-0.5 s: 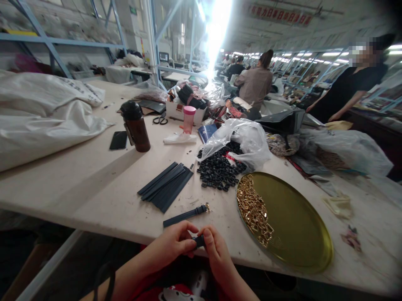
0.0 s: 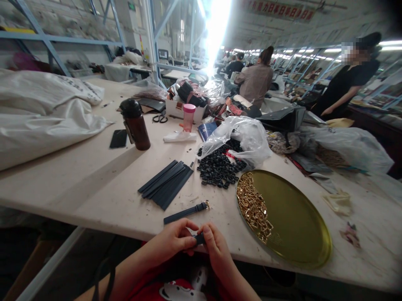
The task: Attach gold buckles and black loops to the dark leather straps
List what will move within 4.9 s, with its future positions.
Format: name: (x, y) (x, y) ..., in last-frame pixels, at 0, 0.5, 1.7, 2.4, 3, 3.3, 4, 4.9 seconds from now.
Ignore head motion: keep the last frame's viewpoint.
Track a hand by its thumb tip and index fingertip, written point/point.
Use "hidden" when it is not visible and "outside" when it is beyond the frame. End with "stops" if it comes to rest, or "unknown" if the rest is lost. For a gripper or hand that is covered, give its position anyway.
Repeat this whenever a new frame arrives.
dark leather strap with gold buckle: (199, 239) (198, 245) (195, 237) (195, 241) (199, 239) (201, 230) (199, 222) (202, 225)
left hand: (198, 241)/(198, 233) (198, 247)/(201, 236) (196, 239)/(191, 252) (198, 241)/(193, 254) (198, 239)/(194, 252) (200, 226)/(196, 233) (201, 226)/(203, 217) (183, 214)/(186, 216)
right hand: (206, 227)/(199, 238) (202, 231)/(200, 246) (206, 226)/(201, 237) (203, 233)/(195, 240) (207, 232)/(200, 237) (208, 220)/(202, 223) (213, 216)/(209, 214) (225, 206)/(224, 198)

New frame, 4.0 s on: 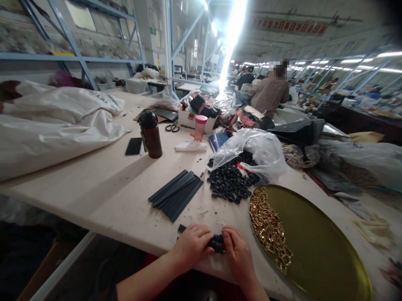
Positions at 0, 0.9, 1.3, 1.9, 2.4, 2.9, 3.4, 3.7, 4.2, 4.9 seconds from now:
dark leather strap: hidden (212, 225) (200, 225) (195, 243) (195, 245) (189, 207) (180, 235) (185, 264) (199, 254) (213, 235)
black loop: hidden hidden (215, 198) (221, 207) (223, 229) (223, 234) (219, 232) (217, 234) (227, 230) hidden
left hand: (211, 244)/(214, 234) (194, 229)/(196, 231) (205, 228)/(210, 222) (205, 229)/(209, 223) (197, 208)/(203, 218) (186, 198)/(190, 200) (210, 230)/(210, 231) (211, 237)/(214, 239) (217, 239)/(222, 236) (218, 238)/(212, 247)
right hand: (224, 234)/(220, 231) (239, 225)/(237, 214) (218, 200)/(214, 198) (221, 207)/(217, 206) (224, 226)/(223, 227) (228, 231)/(222, 231) (223, 230)/(217, 224) (221, 232)/(217, 226) (233, 226)/(230, 223) (265, 217)/(262, 214)

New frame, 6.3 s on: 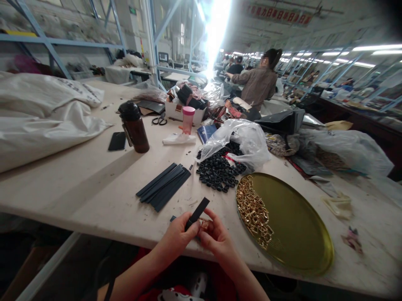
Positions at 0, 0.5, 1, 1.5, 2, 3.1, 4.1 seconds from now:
dark leather strap: (190, 222) (197, 231) (201, 230) (202, 230) (201, 232) stops
gold buckle: (205, 225) (210, 221) (204, 226) (204, 233) stops
left hand: (200, 223)/(201, 225) (197, 232)/(198, 241) (201, 236)/(201, 246) (204, 233)/(203, 244) (204, 235)/(203, 246) (203, 239)/(202, 248) (205, 238)/(203, 247)
right hand: (201, 231)/(202, 210) (213, 221)/(213, 216) (208, 225)/(205, 223) (210, 227)/(206, 235) (209, 228)/(206, 235) stops

